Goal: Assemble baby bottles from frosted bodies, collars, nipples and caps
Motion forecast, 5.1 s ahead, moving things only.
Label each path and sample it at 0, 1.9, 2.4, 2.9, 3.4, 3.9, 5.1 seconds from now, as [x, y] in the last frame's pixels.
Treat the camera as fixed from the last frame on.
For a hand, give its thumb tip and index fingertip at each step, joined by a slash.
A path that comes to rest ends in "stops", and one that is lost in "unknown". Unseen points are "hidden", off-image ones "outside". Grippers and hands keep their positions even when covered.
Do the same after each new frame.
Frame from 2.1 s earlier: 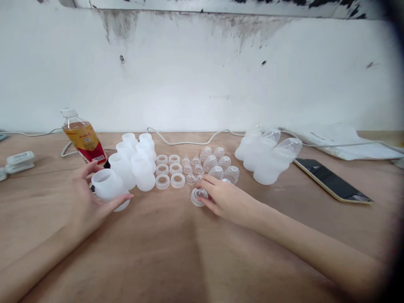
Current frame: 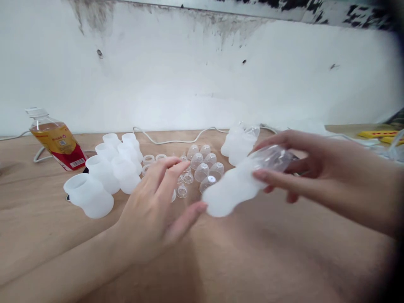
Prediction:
frosted bottle body: [229, 192] [172, 203] [172, 202] [113, 205] [118, 195] [114, 195] [114, 195]
translucent collar ring: [254, 173] [180, 198] [182, 195] [185, 189] [178, 213] [173, 223] [148, 191]
clear bottle nipple: [271, 160] [178, 194] [190, 191] [192, 187] [180, 210] [174, 219] [192, 190]
clear domed cap: [273, 160] [223, 186] stops
left hand: [201, 201]/[195, 166] [168, 207]/[180, 179] [172, 212]/[182, 177] [133, 209]/[123, 180] [123, 194]/[117, 174] [145, 217]/[145, 194] [145, 194]/[149, 195]
right hand: [253, 173]/[256, 156] [184, 207]/[172, 190] [190, 200]/[176, 194] [201, 186]/[181, 189] [184, 222]/[178, 208] [177, 227]/[171, 220] [197, 191]/[196, 188]

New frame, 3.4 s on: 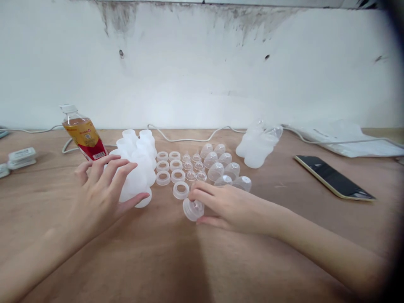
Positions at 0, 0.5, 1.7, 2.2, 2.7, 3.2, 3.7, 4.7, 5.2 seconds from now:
frosted bottle body: [256, 154] [256, 154] [256, 154] [258, 153] [257, 149] [199, 211] [187, 213] [193, 192] [194, 189]
translucent collar ring: [193, 209] [187, 218] [163, 185] [163, 187] [164, 188] stops
translucent collar ring: [267, 141] [267, 141] [267, 141] [267, 137] [300, 133] [209, 203] [198, 212] [201, 187] [204, 186]
clear bottle nipple: [196, 205] [189, 214] [206, 188] stops
clear bottle nipple: hidden hidden hidden hidden [330, 121] [222, 194] [217, 207] [212, 185] [215, 185]
clear domed cap: [274, 134] [274, 134] [274, 134] [271, 129] [335, 121] [224, 194] [251, 190] [238, 201] [238, 201]
left hand: [141, 186]/[138, 167] [161, 209]/[164, 187] [160, 188]/[163, 189] [169, 191]/[174, 188] [219, 196]/[210, 155] [216, 217]/[214, 191] [215, 230]/[212, 201] [191, 193]/[195, 173] [192, 194]/[195, 169]
right hand: [199, 218]/[193, 204] [192, 222]/[185, 215] [210, 189]/[209, 187] [252, 134]/[254, 122] [277, 129]/[292, 129] [204, 192]/[217, 193] [239, 188]/[245, 186] [194, 190]/[196, 189] [205, 183]/[204, 186]

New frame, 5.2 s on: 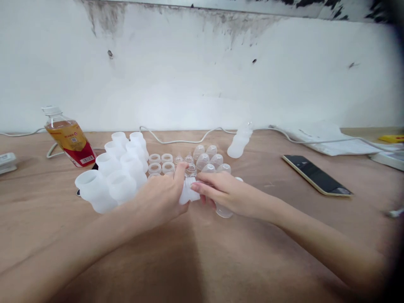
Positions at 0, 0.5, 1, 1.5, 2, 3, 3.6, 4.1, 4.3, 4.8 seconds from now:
frosted bottle body: [186, 192] [143, 205] [86, 223] [89, 214] stops
frosted bottle body: [237, 146] [237, 146] [237, 146] [237, 146] [237, 146] [237, 146] [249, 136] [197, 210] [192, 223] [157, 232]
translucent collar ring: [194, 189] [200, 188] [188, 212] [184, 223] [182, 217] [177, 212] stops
translucent collar ring: [244, 133] [244, 133] [244, 133] [244, 133] [244, 133] [244, 133] [266, 124] [208, 202] [203, 213] [168, 225]
clear bottle nipple: [205, 189] [211, 187] [189, 209] [188, 220] [185, 214] [193, 207] stops
clear bottle nipple: hidden hidden hidden hidden hidden hidden hidden [219, 198] [214, 210] [182, 218]
clear domed cap: [247, 128] [247, 128] [247, 128] [247, 128] [247, 128] [247, 128] [273, 118] [221, 196] [217, 209] [259, 202]
right hand: [195, 186]/[195, 189] [199, 195]/[191, 182] [192, 222]/[186, 207] [187, 224]/[184, 220] [191, 211]/[185, 213] [193, 207]/[192, 198] [254, 131]/[265, 113] [196, 220]/[217, 199] [195, 233]/[213, 215] [259, 212]/[268, 201]

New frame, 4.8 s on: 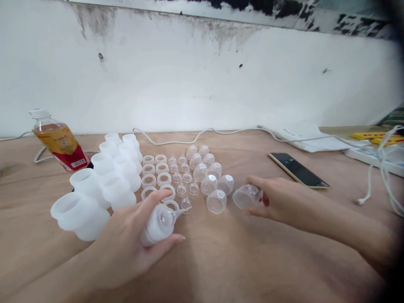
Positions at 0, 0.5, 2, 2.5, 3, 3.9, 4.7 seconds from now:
frosted bottle body: [151, 230] [168, 225] [180, 211] [113, 236] [109, 216] [107, 209] [107, 209]
translucent collar ring: [161, 222] [178, 219] [194, 204] [201, 201] [195, 196] [185, 195] [181, 201]
clear bottle nipple: [174, 215] [194, 213] [208, 204] [215, 200] [204, 194] [196, 193] [191, 185]
clear domed cap: [247, 197] [231, 202] stops
left hand: [175, 233]/[173, 197] [180, 227]/[182, 184] [194, 231]/[191, 175] [128, 235]/[127, 212] [126, 215]/[121, 194] [188, 207]/[190, 185] [170, 193]/[184, 181]
right hand: [247, 206]/[255, 196] [224, 202]/[228, 183] [209, 204]/[184, 212] [209, 201]/[183, 200] [204, 204]/[183, 189] [189, 202]/[192, 195] [196, 186]/[193, 180]

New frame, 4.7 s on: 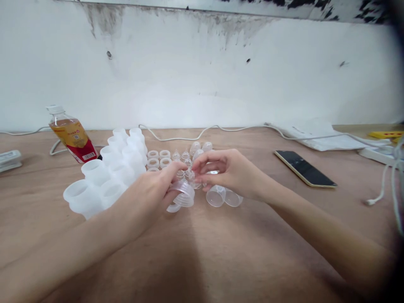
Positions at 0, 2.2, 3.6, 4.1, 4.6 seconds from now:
translucent collar ring: [182, 194] [148, 204] stops
clear bottle nipple: [193, 178] [197, 199] stops
left hand: [171, 184]/[185, 173] [69, 189]/[76, 170] unknown
right hand: [196, 178]/[194, 172] [221, 192]/[217, 167] unknown

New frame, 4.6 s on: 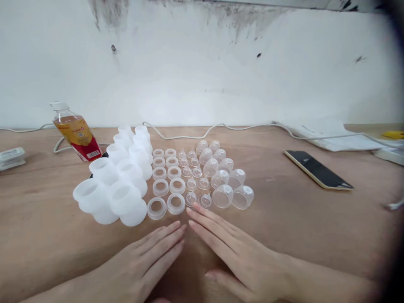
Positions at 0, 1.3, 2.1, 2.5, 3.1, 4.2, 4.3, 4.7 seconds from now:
translucent collar ring: [176, 204] [176, 204] [176, 204] [175, 201] [183, 226] [184, 210] stops
clear bottle nipple: [206, 200] [206, 200] [206, 200] [205, 202] [202, 232] [195, 198] [195, 196] [199, 194]
right hand: [212, 268]/[193, 218] [205, 257]/[184, 225] [207, 259]/[186, 228] [209, 206]/[208, 185] [204, 232]/[206, 233] [201, 206]/[191, 187] [199, 205]/[192, 182] [206, 201]/[194, 188]

